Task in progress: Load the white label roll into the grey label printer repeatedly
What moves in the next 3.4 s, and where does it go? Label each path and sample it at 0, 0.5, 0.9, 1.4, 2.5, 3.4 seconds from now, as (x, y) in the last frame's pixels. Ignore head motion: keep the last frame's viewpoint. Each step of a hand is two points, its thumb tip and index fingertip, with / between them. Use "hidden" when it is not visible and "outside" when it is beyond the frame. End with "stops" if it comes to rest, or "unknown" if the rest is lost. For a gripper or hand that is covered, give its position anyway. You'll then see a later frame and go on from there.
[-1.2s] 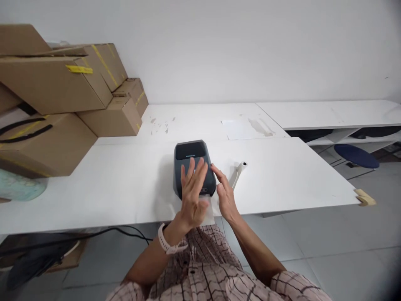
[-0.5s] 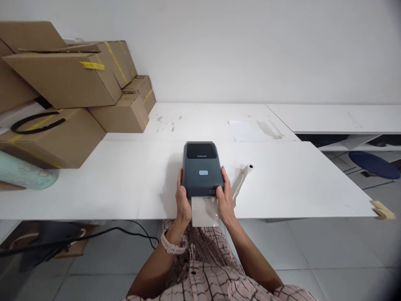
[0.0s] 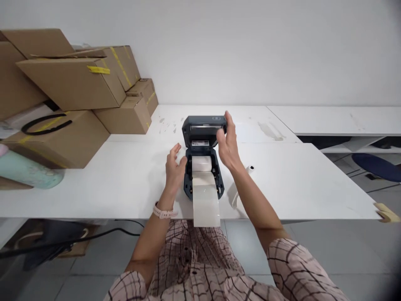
thick white label roll: (201, 164) (200, 163) (200, 164) (228, 153) stops
thin white label roll: (249, 171) (249, 171) (249, 171) (249, 171) (200, 172) (200, 171)
left hand: (186, 157)/(179, 145) (188, 170)/(187, 159) (189, 170)/(187, 159) (189, 169)/(187, 159) (189, 169)/(187, 158) (192, 166)/(188, 160)
right hand: (219, 133)/(228, 111) (196, 159)/(191, 140) (203, 173)/(190, 146) (227, 154)/(226, 136) (198, 173)/(191, 166) (203, 196)/(199, 183)

